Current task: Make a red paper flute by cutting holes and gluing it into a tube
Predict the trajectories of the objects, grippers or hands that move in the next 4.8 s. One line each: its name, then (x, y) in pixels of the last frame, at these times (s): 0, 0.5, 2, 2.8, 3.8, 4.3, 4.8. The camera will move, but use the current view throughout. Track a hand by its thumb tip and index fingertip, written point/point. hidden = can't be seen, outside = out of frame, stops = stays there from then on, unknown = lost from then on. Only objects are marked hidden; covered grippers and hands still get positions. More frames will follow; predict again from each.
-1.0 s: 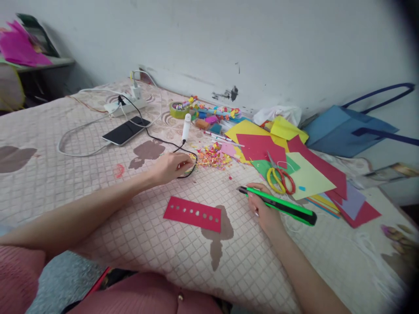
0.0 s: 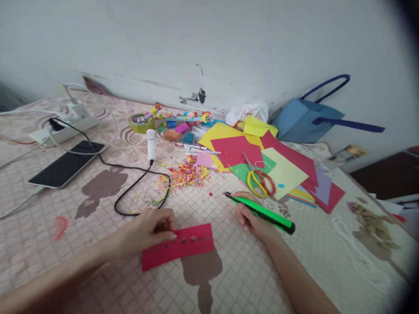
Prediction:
red paper strip with holes: (178, 246) (209, 227) (207, 216) (207, 230) (200, 239) (195, 234) (193, 231)
green utility knife: (261, 212) (259, 230) (254, 220) (253, 234) (227, 235) (241, 214) (245, 217)
left hand: (175, 233)/(167, 236) (198, 218)/(197, 216) unknown
right hand: (237, 203)/(235, 198) (231, 216)/(236, 205) (229, 210)/(235, 196) (223, 229)/(226, 209) (201, 223)/(209, 205) (229, 200)/(229, 189) (226, 203)/(228, 193)

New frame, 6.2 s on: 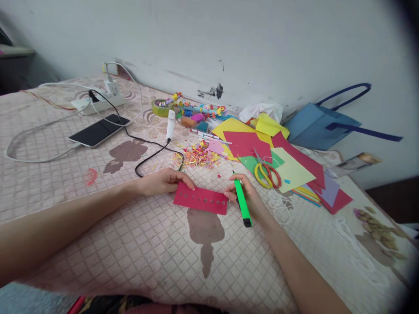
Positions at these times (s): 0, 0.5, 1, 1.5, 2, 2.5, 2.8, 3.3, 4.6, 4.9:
red paper strip with holes: (201, 199) (209, 214) (210, 212) (212, 211) (209, 213) (208, 211) (208, 200) (203, 199) (201, 201) (201, 203)
green utility knife: (242, 201) (246, 197) (252, 190) (243, 186) (241, 182) stops
left hand: (187, 193)/(193, 191) (191, 191)/(193, 187) (193, 229)/(202, 216) (193, 224)/(200, 219) (192, 203)/(195, 202) (193, 234)/(203, 213) (193, 210)/(200, 204) (192, 192)/(190, 194) (189, 203)/(196, 195) (188, 211)/(197, 195)
right hand: (225, 193)/(230, 181) (232, 185)/(236, 177) (257, 187)/(244, 173) (248, 184)/(241, 175) (238, 209)/(220, 200) (237, 210)/(217, 201) (232, 204)/(219, 195) (219, 214)/(217, 200) (216, 209)/(214, 199) (217, 210)/(213, 201)

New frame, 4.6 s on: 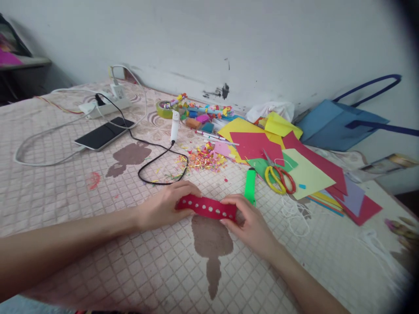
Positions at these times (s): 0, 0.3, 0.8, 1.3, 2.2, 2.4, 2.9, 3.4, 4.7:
left hand: (193, 209)/(201, 201) (193, 218)/(202, 201) (197, 222)/(199, 215) (196, 210)/(189, 211) (193, 221)/(198, 216) (196, 225)/(199, 215) (196, 209)/(196, 215) (194, 205)/(190, 211) (188, 201)/(179, 206)
right hand: (223, 216)/(221, 205) (224, 218)/(220, 208) (229, 211)/(225, 218) (221, 223)/(215, 205) (218, 217)/(213, 213) (219, 218)/(214, 212) (217, 212)/(214, 217) (212, 211)/(214, 215) (219, 209)/(223, 220)

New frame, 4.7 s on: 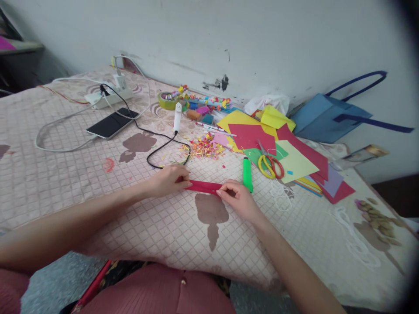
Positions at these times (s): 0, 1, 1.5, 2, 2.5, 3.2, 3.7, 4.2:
red paper strip with holes: (202, 187) (183, 195) (189, 194) (188, 194) (185, 194) (183, 196) (185, 196) (169, 190)
left hand: (191, 183)/(183, 187) (167, 193)/(167, 196) (181, 202)/(181, 204) (180, 202)/(179, 206) (176, 201)/(176, 206) (169, 198)/(164, 204) (167, 199)/(163, 206) (176, 180)/(175, 184)
right hand: (218, 190)/(221, 198) (199, 193)/(206, 200) (196, 201)/(194, 202) (189, 200)/(193, 206) (187, 200)/(192, 205) (201, 195)/(206, 203) (205, 193)/(210, 199) (194, 180)/(198, 186)

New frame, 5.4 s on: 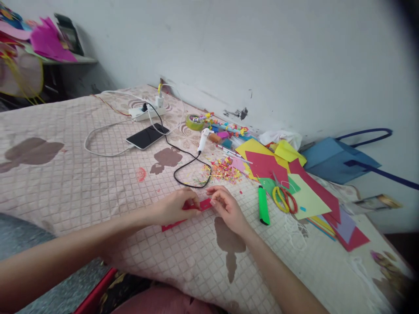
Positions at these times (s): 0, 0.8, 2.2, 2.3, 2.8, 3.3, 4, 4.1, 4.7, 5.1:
red paper strip with holes: (189, 215) (185, 205) (181, 215) (181, 215) (180, 218) (178, 215) (180, 165) (179, 165) (181, 165) (183, 167)
white hot glue gun: (204, 139) (204, 139) (204, 139) (204, 139) (204, 139) (204, 139) (204, 136) (206, 133) (227, 165) (221, 164)
left hand: (199, 213)/(196, 212) (197, 205)/(200, 194) (172, 207)/(175, 210) (170, 207)/(174, 211) (165, 212)/(176, 217) (168, 207)/(176, 210) (184, 162)/(183, 166) (183, 160)/(179, 168) (185, 164)/(180, 167) (185, 167)/(181, 169)
right hand: (211, 199)/(213, 205) (206, 194)/(208, 186) (199, 206)/(196, 209) (198, 207)/(194, 209) (197, 214)/(195, 220) (201, 207)/(192, 210) (199, 137)/(202, 135) (202, 135)/(204, 136) (220, 174)/(220, 183) (214, 171)/(214, 183)

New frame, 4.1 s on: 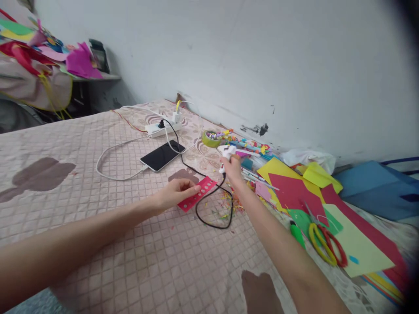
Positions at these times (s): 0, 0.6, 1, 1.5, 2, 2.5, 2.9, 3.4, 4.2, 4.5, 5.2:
red paper strip with holes: (197, 194) (201, 195) (203, 199) stops
white hot glue gun: (227, 154) (264, 205) (256, 204) (256, 202) (256, 203) (256, 202) (258, 202) (253, 206) (249, 210) (250, 210) (252, 207)
left hand: (203, 189)/(197, 197) (206, 196)/(198, 195) (206, 201)/(200, 200) (206, 202)/(200, 201) (206, 200)/(200, 202) stops
right hand: (221, 155)/(222, 155) (251, 213)/(249, 223) (243, 209)/(240, 221) (245, 207)/(246, 226) (244, 208)/(245, 224) (244, 208)/(244, 223) (244, 207)/(245, 224) (240, 211)/(244, 227) (236, 218)/(235, 228) (237, 218)/(236, 227) (240, 213)/(237, 221)

